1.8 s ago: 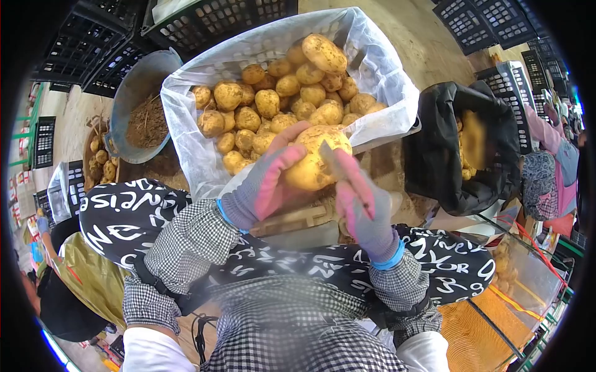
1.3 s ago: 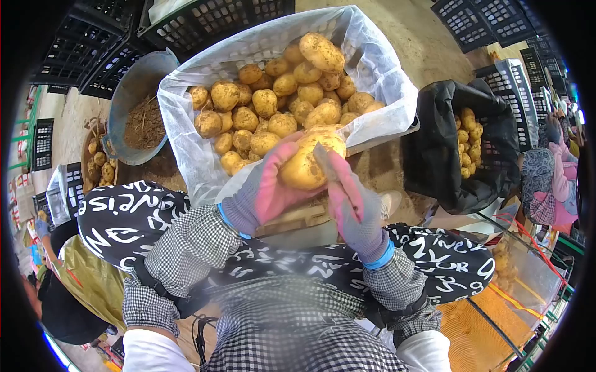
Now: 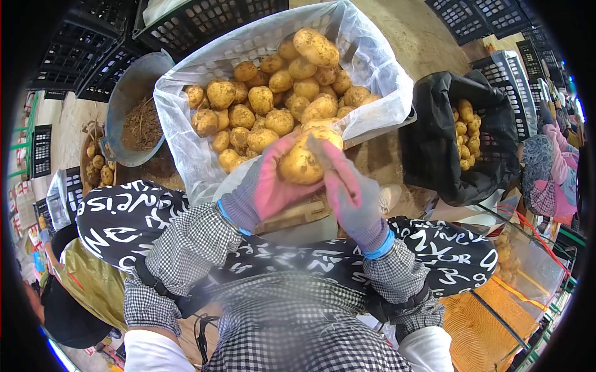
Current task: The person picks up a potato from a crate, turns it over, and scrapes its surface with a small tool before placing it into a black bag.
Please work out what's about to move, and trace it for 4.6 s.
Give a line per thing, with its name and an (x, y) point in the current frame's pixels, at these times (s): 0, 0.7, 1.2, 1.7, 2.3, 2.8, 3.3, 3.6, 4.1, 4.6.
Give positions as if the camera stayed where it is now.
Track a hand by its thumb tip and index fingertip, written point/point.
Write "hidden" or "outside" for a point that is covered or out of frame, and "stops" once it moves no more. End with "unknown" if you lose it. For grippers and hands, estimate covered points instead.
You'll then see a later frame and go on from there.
large oval yellow potato: (309, 156) (309, 151) (329, 155) (353, 162) (431, 146) (474, 138) stops
smooth yellow potato: (221, 93) (221, 93) (221, 93) (221, 93) (235, 87) (322, 171) (329, 141) (315, 142) (320, 146) (332, 157)
small scraping knife with green cord: (322, 156) (329, 152) hidden hidden (469, 131) (337, 131) (350, 112) (352, 114) (355, 117) (352, 119)
left hand: (290, 133)/(312, 133) (291, 140)/(299, 127) (325, 176)/(318, 106) (314, 171)/(324, 158) (249, 102)/(238, 80) (335, 167)/(324, 134) (299, 114)/(290, 97) (323, 142)/(305, 116) (328, 162)/(316, 119) (329, 195)/(329, 132)
right hand: (328, 174)/(326, 143) (332, 180)/(331, 144) (343, 168)/(337, 130) (382, 171)/(349, 138) (474, 131)/(471, 112) (312, 194)/(331, 140) (327, 170)/(337, 123) (321, 167)/(321, 130) (332, 170)/(351, 118) (347, 149)/(343, 132)

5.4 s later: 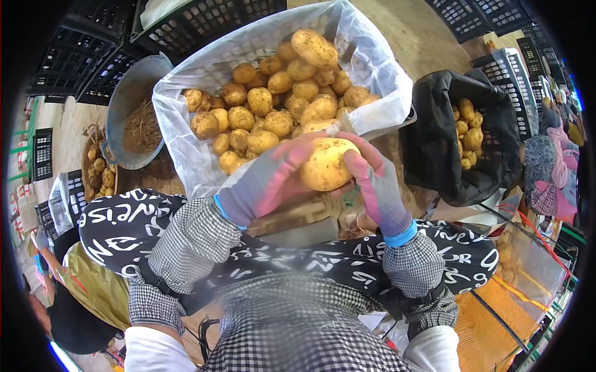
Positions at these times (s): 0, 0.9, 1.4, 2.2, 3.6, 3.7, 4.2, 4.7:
smooth yellow potato: (329, 164) (330, 160) (328, 166) (322, 178) (306, 166) (310, 171) (343, 169) hidden
dirt-patched yellow potato: (204, 126) (204, 126) (204, 126) (204, 126) (204, 126) (204, 126) (204, 126) (231, 133)
small scraping knife with green cord: (346, 125) (359, 121) (357, 136) (347, 140) (346, 163) (357, 149) (373, 139) (446, 133)
left hand: (308, 139)/(330, 139) (327, 174)/(329, 126) (330, 171)/(334, 140) (316, 151)/(322, 154) (301, 140)/(309, 145) (304, 142)/(313, 150) (305, 156)/(309, 147) (234, 134)/(230, 110)
right hand: (349, 153)/(337, 138) (339, 186)/(345, 136) (332, 192)/(341, 148) (341, 187)/(333, 156) (363, 186)/(341, 185) (367, 180)/(346, 169) (344, 183)/(359, 142) (449, 131)/(448, 110)

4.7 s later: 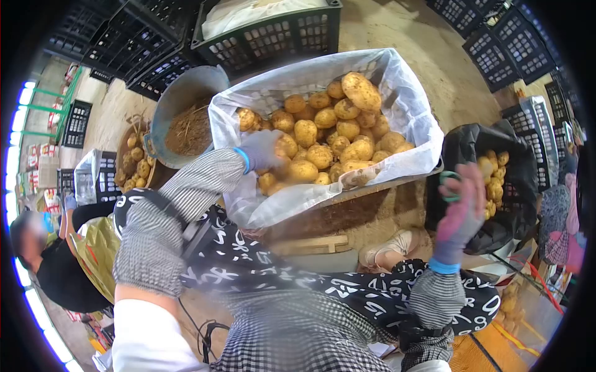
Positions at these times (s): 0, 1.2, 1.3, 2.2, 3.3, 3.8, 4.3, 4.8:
dirt-patched yellow potato: (278, 158) (349, 207) (348, 200) (352, 207) (364, 192) (364, 199) (356, 192) (352, 179)
small scraping knife with green cord: (465, 184) (363, 176) hidden hidden (386, 159) (393, 163) (400, 167) (377, 182)
left hand: (281, 159)/(280, 137) (357, 233)/(355, 178) (356, 227)/(351, 171) (357, 216)/(360, 185) (355, 220)/(360, 161) (361, 231)/(368, 173) (358, 224)/(363, 168) (357, 211)/(350, 157)
right hand: (467, 183)/(469, 165) (380, 187)/(362, 181) (375, 186)/(358, 186) (368, 185)/(337, 200) (372, 198)/(372, 167) (388, 186)/(375, 177) (392, 182)/(380, 173) (379, 203)/(381, 176)

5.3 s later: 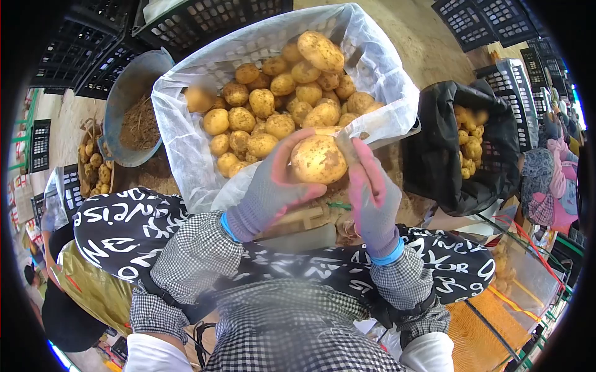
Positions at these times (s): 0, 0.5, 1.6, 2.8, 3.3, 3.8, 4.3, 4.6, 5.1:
dirt-patched yellow potato: (319, 159) (317, 160) (317, 162) (322, 173) (314, 172) (303, 161) (317, 179) (320, 186) (307, 169)
small scraping knife with green cord: (349, 152) (343, 154) (361, 146) (336, 129) (344, 130) (346, 183) (357, 147) (357, 145) (359, 154)
left hand: (328, 190)/(312, 132) (324, 189)/(309, 138) (316, 191)/(311, 134) (312, 183)/(319, 149) (322, 204)/(312, 143) (316, 188)/(297, 129) (322, 204)/(319, 150) (321, 208)/(323, 155) (315, 203)/(303, 138)
right hand: (348, 173)/(350, 146) (346, 173)/(348, 145) (351, 181)/(352, 149) (333, 191)/(333, 143) (333, 185)/(342, 142) (381, 192)/(356, 175) (330, 202)/(338, 167) (354, 183)/(348, 158) (375, 182)/(370, 145)

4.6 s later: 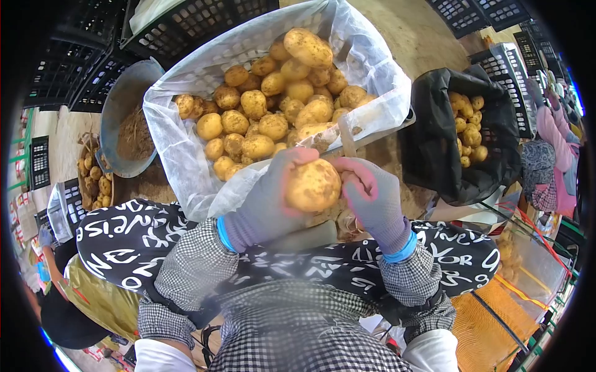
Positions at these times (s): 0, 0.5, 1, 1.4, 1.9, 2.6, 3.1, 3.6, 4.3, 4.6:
dirt-patched yellow potato: (312, 185) (297, 168) (292, 168) (297, 171) (294, 169) (295, 169) (297, 174) (295, 168) stops
small scraping knife with green cord: (347, 140) (348, 150) (335, 185) (329, 180) (334, 183) (344, 157) (328, 159) (306, 186) (315, 160) (298, 183)
left hand: (315, 207)/(312, 153) (308, 202)/(291, 137) (306, 201)/(291, 136) (308, 203)/(296, 140) (302, 198)/(293, 137) (304, 199)/(293, 138) (301, 193)/(297, 146) (304, 195)/(293, 138) (288, 182)/(284, 136) (295, 191)/(283, 140)
right hand: (347, 179)/(339, 154) (366, 178)/(359, 139) (365, 188)/(334, 181) (358, 186)/(330, 175) (363, 186)/(335, 179) (364, 171)/(349, 147) (346, 182)/(333, 153) (325, 201)/(312, 169) (321, 198)/(314, 159) (311, 209)/(302, 175)

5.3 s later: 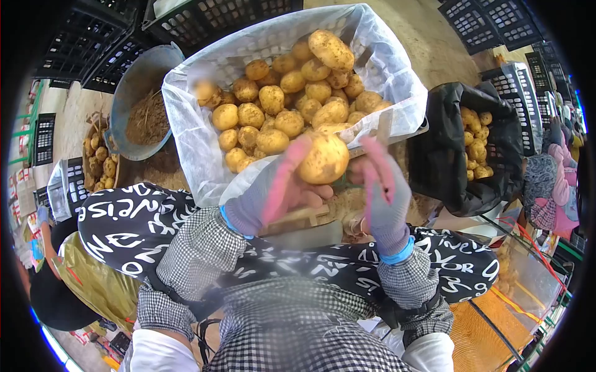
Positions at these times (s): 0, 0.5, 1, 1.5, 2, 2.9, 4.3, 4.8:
dirt-patched yellow potato: (322, 158) (317, 173) (314, 177) (314, 164) (327, 169) (330, 177) (324, 159) hidden
small scraping knife with green cord: (383, 133) (332, 166) (313, 190) (349, 157) (363, 139) (346, 144) hidden hidden
left hand: (300, 132)/(330, 148) (302, 144)/(318, 158) (301, 143)/(324, 163) (299, 142)/(321, 157) (330, 181)/(327, 143) (323, 179)/(329, 148) (332, 187)/(328, 136) unknown
right hand: (364, 170)/(370, 135) (343, 179)/(335, 154) (336, 200)/(323, 176) (359, 176)/(349, 151) (327, 196)/(346, 144) (363, 193)/(335, 153) (356, 177)/(353, 148) (321, 118)/(308, 94)

